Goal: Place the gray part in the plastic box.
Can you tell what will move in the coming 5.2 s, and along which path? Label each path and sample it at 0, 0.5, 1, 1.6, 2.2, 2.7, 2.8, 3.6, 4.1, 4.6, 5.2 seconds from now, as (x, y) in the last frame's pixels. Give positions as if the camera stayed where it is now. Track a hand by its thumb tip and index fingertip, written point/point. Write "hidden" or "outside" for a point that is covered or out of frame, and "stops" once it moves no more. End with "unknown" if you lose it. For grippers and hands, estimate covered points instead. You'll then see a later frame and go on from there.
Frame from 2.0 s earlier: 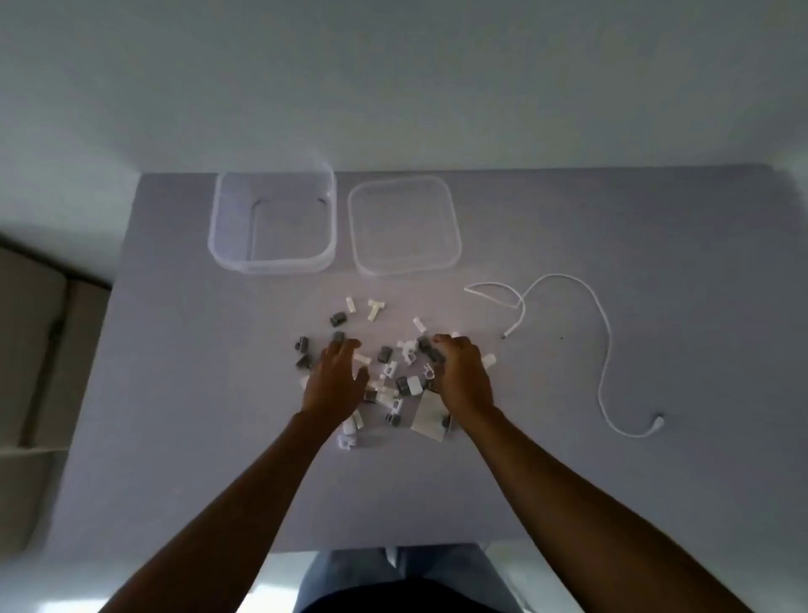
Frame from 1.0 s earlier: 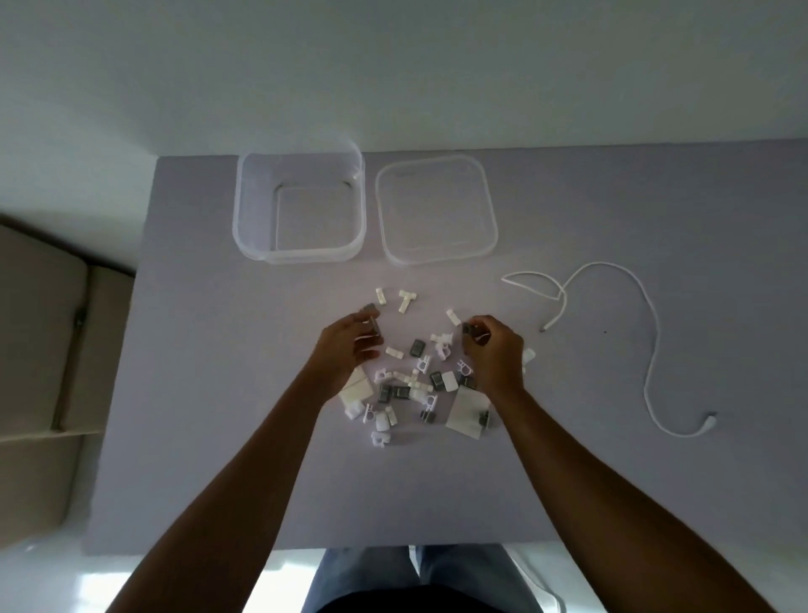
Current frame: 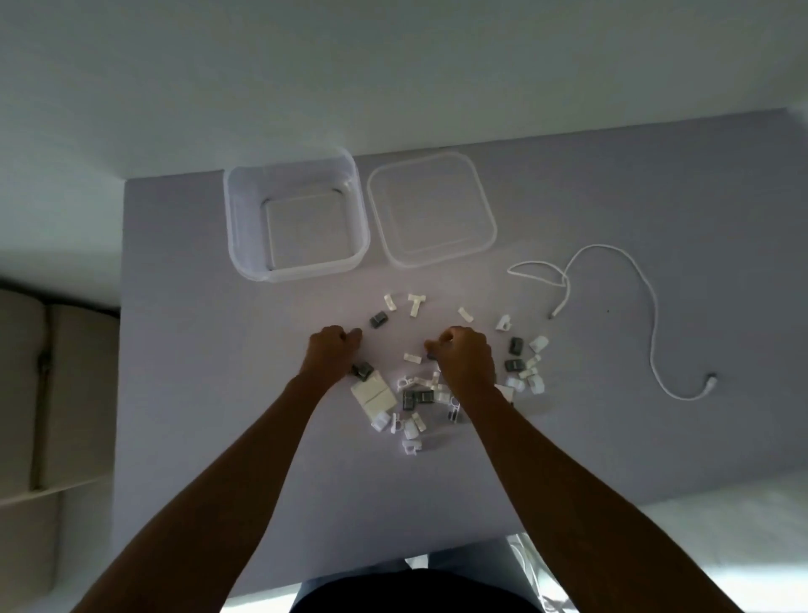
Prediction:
handful of gray clips: (364, 330) (351, 324) (375, 308) (349, 368) (354, 369) (329, 379) (325, 379) (370, 367) (379, 361) (382, 371) (458, 378)
handful of gray clips: (433, 351) (440, 350) (457, 348) (433, 392) (458, 406) (456, 397) (452, 396) (416, 396) (428, 385) (482, 390) (534, 417)
left hand: (355, 331)/(350, 352) (366, 305)/(366, 317) (386, 308)/(377, 314) (353, 344)/(362, 352) (359, 370)/(349, 358) (337, 375)/(353, 362) (339, 371)/(348, 366) (385, 366)/(361, 356) (386, 361)/(370, 360) (399, 361)/(412, 355) (468, 376)/(447, 386)
right hand: (428, 340)/(441, 345) (435, 349)/(444, 356) (454, 334)/(452, 337) (427, 392)/(422, 377) (452, 379)/(451, 393) (460, 371)/(433, 385) (451, 360)/(433, 391) (409, 393)/(416, 403) (431, 379)/(433, 393) (479, 358)/(461, 373) (517, 406)/(525, 399)

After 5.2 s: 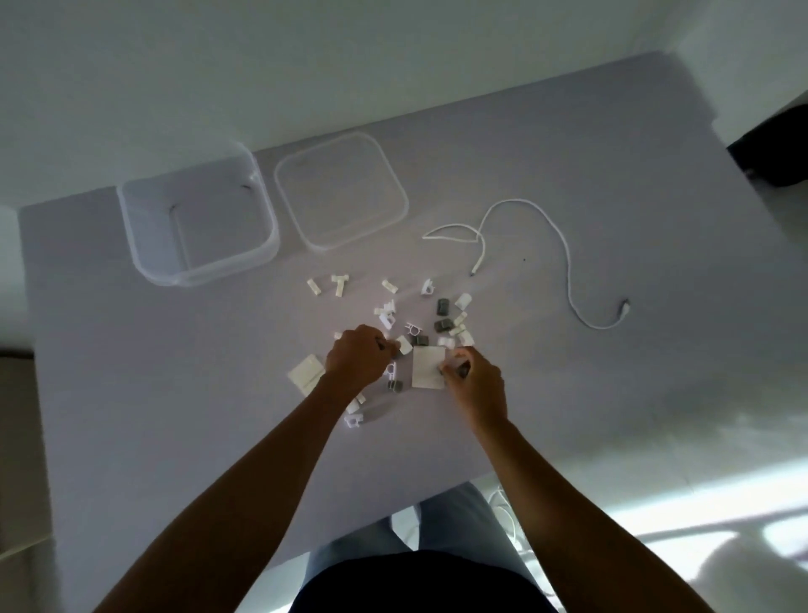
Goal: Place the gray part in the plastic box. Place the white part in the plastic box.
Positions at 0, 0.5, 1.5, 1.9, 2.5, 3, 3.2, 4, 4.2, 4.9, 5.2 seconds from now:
clear plastic box: (199, 217) (199, 217) (199, 217) (196, 212) (222, 271) (222, 286) stops
handful of gray clips: (383, 345) (332, 320) (189, 248) (206, 277) (227, 313) (242, 338) (225, 333) (183, 332) (184, 333) (208, 331) (208, 331)
handful of gray clips: (462, 369) (445, 371) (330, 295) (245, 231) (289, 285) (249, 312) (245, 326) (209, 334) (211, 332) (230, 325) (230, 325)
left hand: (395, 342)/(378, 356) (401, 338)/(385, 343) (199, 237)/(198, 255) (199, 229)/(186, 239) (234, 325)/(226, 325) (230, 337)/(228, 333) (207, 328)/(212, 326) (158, 324)/(142, 307) (155, 325)/(143, 309) (173, 319)/(157, 296) (316, 318)/(313, 300)
right hand: (444, 362)/(453, 354) (432, 368)/(445, 356) (314, 272)/(299, 275) (227, 234)/(244, 247) (276, 294)/(293, 294) (229, 296)/(231, 309) (225, 309)/(230, 315) (190, 351)/(195, 330) (189, 340)/(192, 312) (233, 299)/(219, 286) (373, 291)/(369, 288)

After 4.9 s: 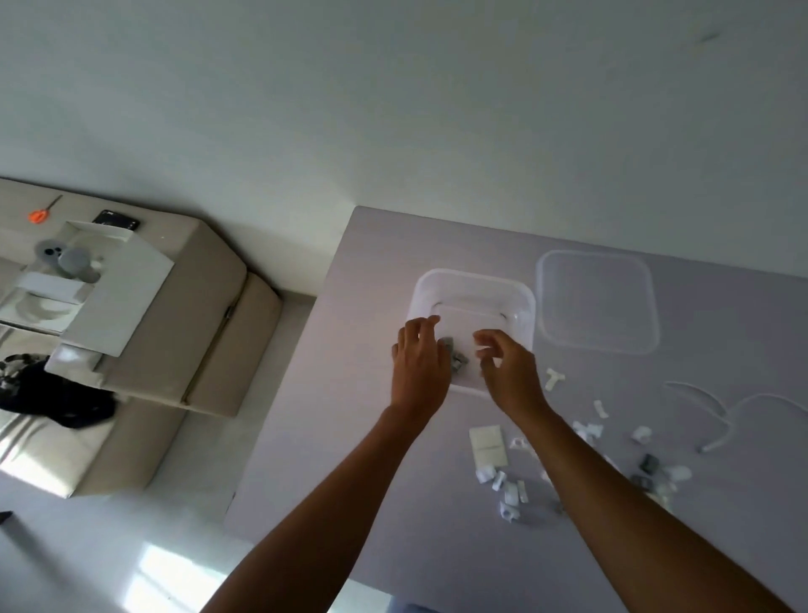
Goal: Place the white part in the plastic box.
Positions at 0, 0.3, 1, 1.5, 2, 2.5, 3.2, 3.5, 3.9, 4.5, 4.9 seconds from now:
few gray clips: hidden hidden (629, 490) (623, 461) (583, 471) (584, 517) (539, 456) (517, 427) (463, 362) (448, 360) (447, 354)
few gray clips: (646, 473) (646, 473) (644, 475) (652, 465) (646, 460) (730, 553) (653, 533) (585, 448) (490, 365) (456, 353) hidden
left hand: (445, 346)/(442, 322) (549, 410)/(554, 393) (626, 486)/(629, 481) (634, 473)/(614, 467) (587, 477)/(587, 473) (586, 486)/(579, 502) (567, 496)/(567, 514) (526, 404)/(523, 433) (464, 344)/(450, 350) (440, 350)/(444, 352) (435, 348)/(438, 348)
right hand: (488, 353)/(483, 337) (614, 418)/(610, 412) (664, 502)/(654, 480) (669, 479)/(668, 477) (660, 468)/(656, 465) (759, 541)/(746, 538) (666, 509)/(653, 519) (599, 425)/(586, 436) (493, 346)/(484, 349) (456, 336)/(445, 332) (456, 333)/(452, 326)

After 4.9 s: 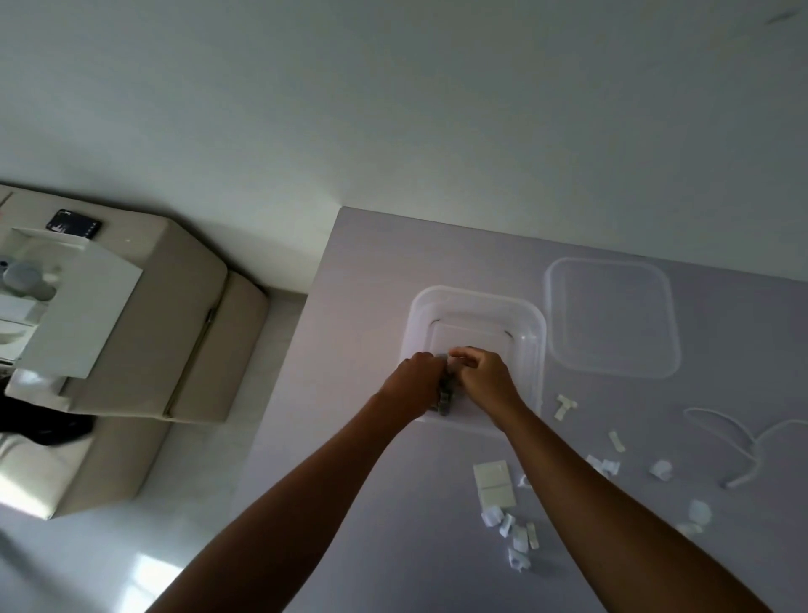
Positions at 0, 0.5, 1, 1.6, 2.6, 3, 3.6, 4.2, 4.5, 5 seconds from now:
handful of white clips: (497, 519) (497, 519) (497, 519) hidden (501, 527) (515, 541) (510, 483) (524, 474) (524, 470) (464, 361)
handful of white clips: hidden hidden hidden (588, 550) (580, 550) (609, 589) (529, 561) (522, 560) (522, 548) (522, 433)
left hand: (433, 378)/(436, 376) (437, 372)/(436, 368) (443, 390)/(440, 379) (542, 505)/(542, 485) (509, 543)/(512, 520) (511, 548)/(525, 535) (531, 502)/(514, 472) (541, 485)/(522, 475) (540, 478)/(529, 479) (472, 366)/(469, 381)
right hand: (456, 361)/(451, 350) (459, 370)/(458, 356) (476, 377)/(472, 363) (604, 493)/(598, 488) (571, 551)/(577, 542) (607, 580)/(592, 558) (513, 574)/(524, 532) (515, 572)/(530, 529) (518, 555)/(526, 531) (519, 444)/(529, 435)

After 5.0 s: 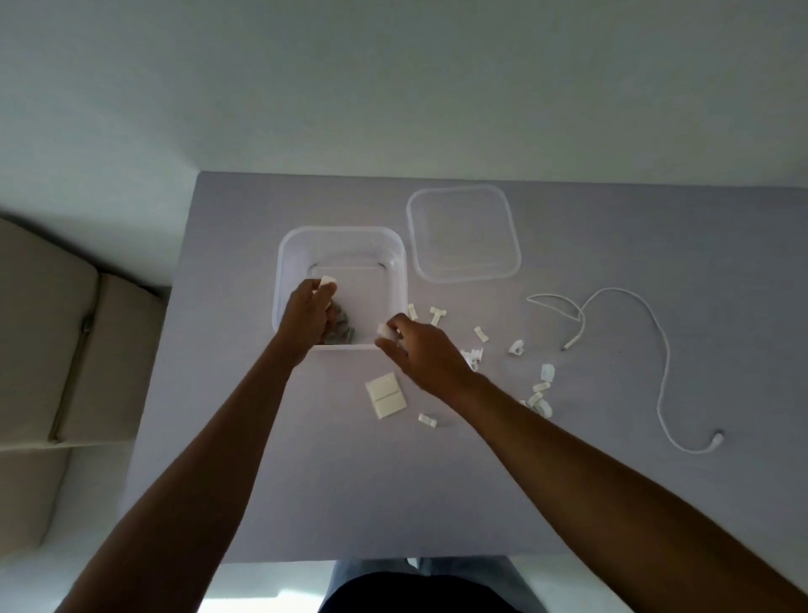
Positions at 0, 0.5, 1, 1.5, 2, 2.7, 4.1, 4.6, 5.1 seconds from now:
handful of white clips: (327, 283) (303, 277) (358, 299) (379, 325) (360, 326) stops
handful of white clips: (386, 332) (359, 329) (377, 329) stops
handful of white clips: (468, 365) (468, 365) (468, 365) (468, 365) (468, 365) (456, 372) (481, 340) (500, 343) (518, 346)
handful of white clips: (483, 389) (483, 389) (483, 389) (483, 389) (483, 389) (483, 389) (539, 392) (549, 408) (570, 393)
left hand: (333, 285)/(333, 298) (309, 276)/(309, 289) (362, 299)/(352, 301) (388, 325)/(371, 320) (468, 360)/(466, 347) (455, 379)/(462, 366) (500, 368)/(485, 350) (490, 350)/(502, 351) (532, 349)/(506, 340)
right hand: (379, 338)/(392, 333) (364, 325)/(372, 327) (394, 287)/(393, 291) (476, 356)/(474, 340) (533, 385)/(524, 356) (495, 363)/(491, 353) (542, 400)/(539, 392) (547, 416)/(551, 405) (563, 387)/(573, 392)

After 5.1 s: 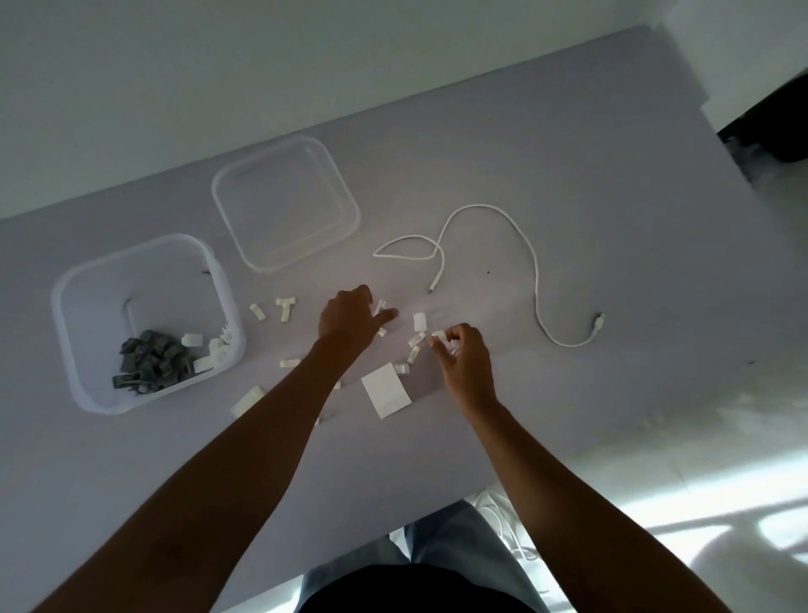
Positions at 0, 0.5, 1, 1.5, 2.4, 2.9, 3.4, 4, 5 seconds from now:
handful of white clips: (380, 308) (335, 282) (236, 292) (217, 295) (191, 324) (198, 331) (200, 333) (206, 334) (200, 348)
handful of white clips: (442, 339) (414, 318) (437, 317) (448, 302) (376, 295) (304, 305) (286, 306) (226, 291) (201, 347)
left hand: (393, 308)/(367, 306) (341, 278)/(331, 289) (242, 283)/(238, 297) (219, 287)/(213, 308) (189, 321)/(183, 325) (198, 337)/(194, 337) (199, 330)/(192, 339) (200, 335)/(196, 339) (201, 372)/(196, 344)
right hand: (433, 336)/(446, 336) (418, 318)/(422, 305) (436, 326)/(439, 318) (443, 310)/(445, 303) (365, 306)/(373, 300) (310, 306)/(305, 299) (277, 317)/(284, 309) (216, 311)/(218, 297) (203, 348)/(200, 342)

